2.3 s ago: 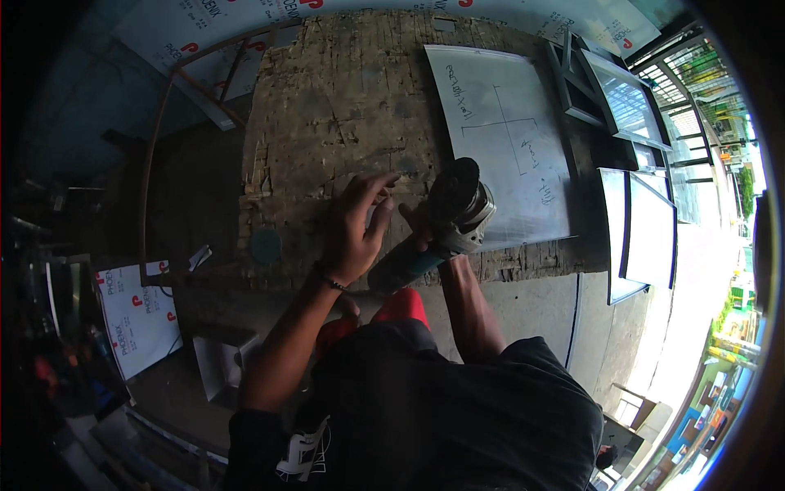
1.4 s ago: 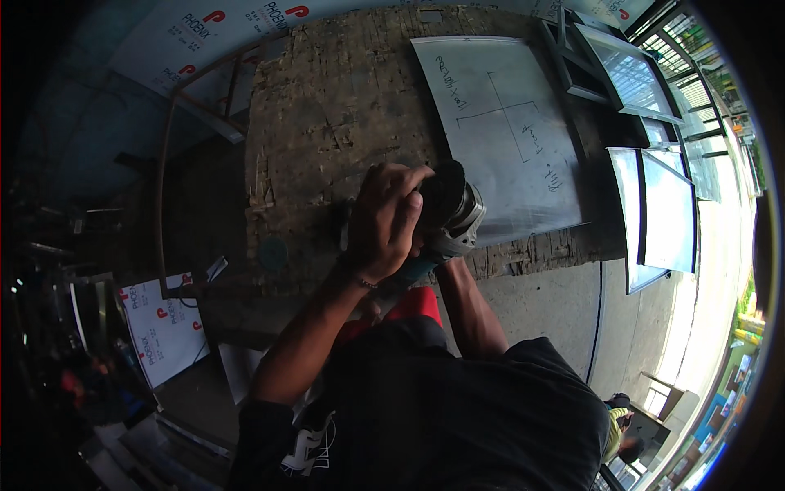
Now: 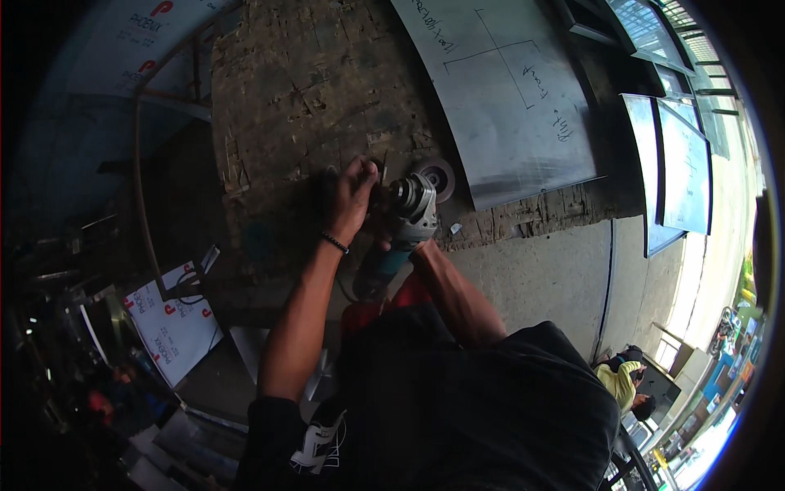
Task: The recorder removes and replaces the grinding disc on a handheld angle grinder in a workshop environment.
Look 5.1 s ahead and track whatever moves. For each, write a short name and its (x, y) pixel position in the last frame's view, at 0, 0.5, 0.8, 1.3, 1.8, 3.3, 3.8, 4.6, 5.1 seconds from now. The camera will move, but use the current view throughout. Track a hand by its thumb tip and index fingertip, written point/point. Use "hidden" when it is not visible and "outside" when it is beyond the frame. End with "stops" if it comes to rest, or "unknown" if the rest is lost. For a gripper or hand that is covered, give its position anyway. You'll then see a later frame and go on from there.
teal and silver angle grinder: (399, 239) (401, 243) (422, 248) (384, 234) (340, 218) (360, 224) (361, 225) (355, 225) (349, 235)
yellow and green grinding disc: (384, 169) (371, 179) (335, 126) stops
brown flap sanding disc: (433, 179) (433, 179) (433, 179) (433, 179) (433, 179) (372, 178) stops
grey work glove: (326, 190) (345, 191) (354, 191) (268, 193) stops
left hand: (373, 159)/(376, 163) (356, 150)/(351, 165) (355, 168)/(328, 159) (377, 270)/(349, 249) (357, 246)/(335, 235) (364, 239)/(336, 233) (367, 242)/(335, 230) (366, 240)/(332, 235) (295, 192)/(326, 195)
right hand: (427, 187)/(388, 185) (430, 193)/(392, 206) (448, 200)/(425, 204) (422, 184)/(372, 199) (381, 161)/(329, 179) (378, 164)/(385, 154) (383, 160)/(394, 154) (363, 191)/(367, 142) (362, 198)/(368, 150)

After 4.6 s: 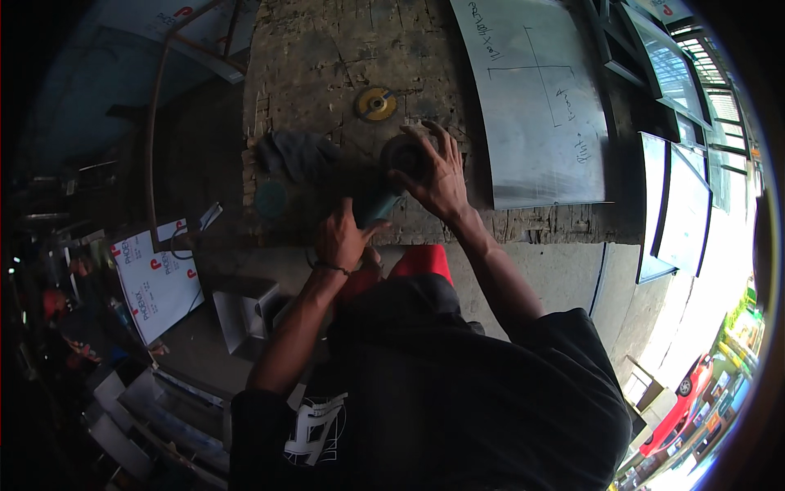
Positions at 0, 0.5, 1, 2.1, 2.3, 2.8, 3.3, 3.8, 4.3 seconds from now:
small metal lock nut: hidden (349, 182) (380, 161) hidden hidden hidden hidden hidden hidden
left hand: (386, 218)/(351, 208) (335, 154)/(362, 165) (380, 153)/(379, 147) (404, 164)/(407, 144) (400, 165)/(406, 146) (399, 165)/(405, 148) (407, 166)/(412, 146) (397, 163)/(406, 145) (400, 167)/(410, 150)

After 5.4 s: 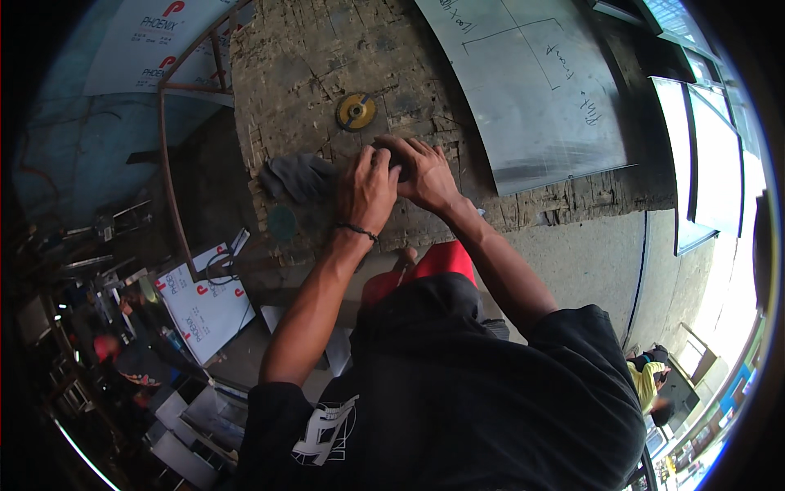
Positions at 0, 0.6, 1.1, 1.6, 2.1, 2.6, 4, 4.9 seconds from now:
teal and silver angle grinder: hidden hidden hidden (377, 218) (379, 223) (370, 204) (399, 229) (406, 223)
brown flap sanding disc: (394, 160) (394, 159) (393, 159) (396, 161) (388, 164) (373, 160) (387, 151) (368, 147)
left hand: (393, 165)/(384, 149) (395, 164)/(381, 152) (394, 161)/(381, 150) (392, 166)/(385, 149) (396, 172)/(382, 148) (389, 208)/(357, 190) (375, 140)/(363, 128) (362, 132)/(361, 139)
right hand: (391, 173)/(384, 137) (392, 172)/(385, 139) (392, 172)/(384, 138) (386, 181)/(385, 139) (385, 181)/(385, 135) (415, 146)/(401, 164) (434, 155)/(390, 155) (431, 162)/(393, 162)

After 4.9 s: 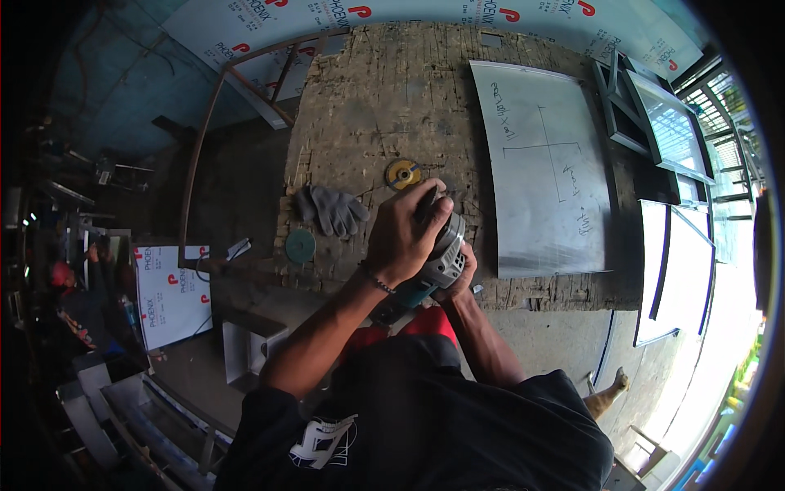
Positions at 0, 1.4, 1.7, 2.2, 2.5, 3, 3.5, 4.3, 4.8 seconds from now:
teal and silver angle grinder: (427, 277) (434, 282) (432, 287) (435, 284) (433, 288) (431, 284) (453, 275) (471, 264) (402, 277)
brown flap sanding disc: (428, 206) (438, 211) (440, 217) (454, 218) (448, 208) (446, 213) (475, 193) (454, 177) (384, 200)
left hand: (451, 193)/(437, 198) (466, 217)/(459, 176) (467, 223)/(459, 184) (408, 187)/(416, 167) (470, 215)/(439, 187) (446, 233)/(447, 151) (478, 191)/(464, 181) (435, 158)/(447, 207) (359, 171)/(395, 164)
right hand: (462, 235)/(432, 226) (459, 230)/(422, 220) (453, 234)/(421, 223) (467, 228)/(428, 237) (468, 222)/(421, 216) (475, 227)/(429, 225) (496, 227)/(454, 222) (482, 217)/(477, 195) (446, 229)/(389, 228)

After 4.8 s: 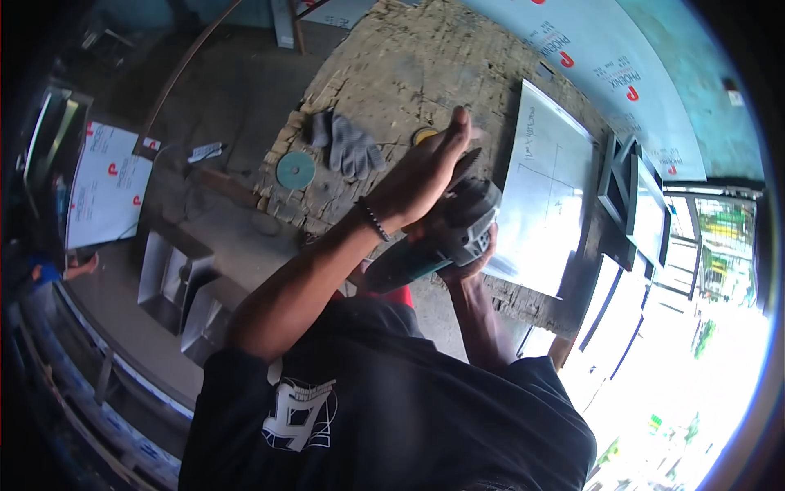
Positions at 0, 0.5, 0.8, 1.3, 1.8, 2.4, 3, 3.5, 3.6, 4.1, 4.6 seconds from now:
teal and silver angle grinder: (435, 243) (440, 246) (427, 243) (436, 243) (441, 241) (439, 244) (429, 249) (414, 221) (386, 219) (326, 201) (342, 192)
yellow and green grinding disc: (424, 136) (424, 136) (424, 136) (424, 136) (424, 136) (424, 136) (424, 136) (424, 136) (424, 136) (419, 148) (382, 73)
brown flap sanding disc: (462, 166) (460, 176) (455, 175) (447, 174) (463, 173) (467, 172) (445, 163) (430, 157) (401, 153) (327, 162) (351, 155)
small metal lock nut: hidden hidden hidden hidden hidden hidden hidden hidden hidden (325, 161) (349, 154)
left hand: (489, 135)/(487, 140) (490, 189)/(495, 159) (486, 148)/(477, 164) (477, 120)/(494, 136) (509, 181)/(493, 151) (513, 178)/(497, 179) (498, 189)/(488, 180) (398, 240)/(390, 213) (382, 257)/(376, 236) (335, 230)/(306, 222) (346, 217)/(318, 204)
right hand: (495, 216)/(443, 191) (490, 225)/(447, 196) (474, 222)/(434, 203) (491, 217)/(451, 192) (492, 221)/(452, 197) (490, 222)/(445, 200) (476, 220)/(436, 201) (464, 196)/(429, 179) (438, 188)/(397, 172) (416, 145)/(442, 128) (395, 89)/(411, 87)

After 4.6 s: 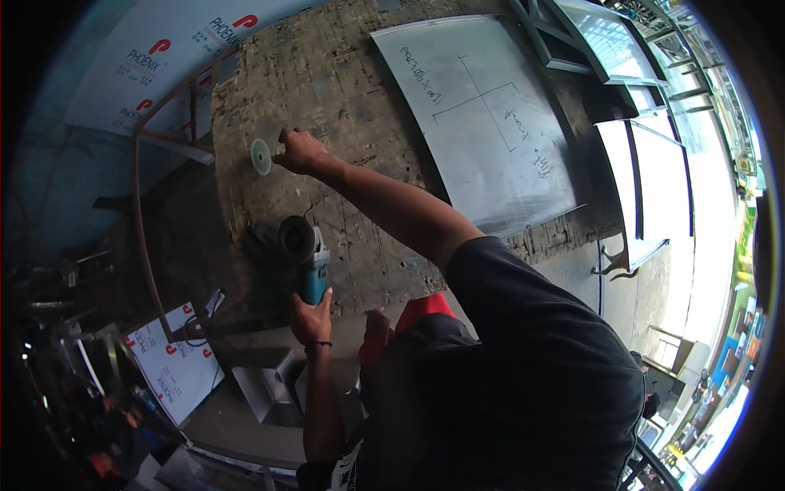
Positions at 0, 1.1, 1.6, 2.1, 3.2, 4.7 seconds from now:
brown flap sanding disc: (296, 238) (310, 221) (314, 222) (313, 222) (317, 220) (310, 223)
small metal lock nut: (293, 238) (310, 221) (314, 222) (313, 220) (317, 219) (308, 222)
left hand: (330, 287)/(303, 293) (326, 273)/(300, 277) (328, 272)/(303, 281) (327, 272)/(302, 278) stops
right hand: (278, 160)/(291, 142) (451, 176)/(455, 178) (447, 172)/(455, 173) (442, 165)/(453, 165) (447, 199)/(446, 193) (502, 245)/(500, 231)

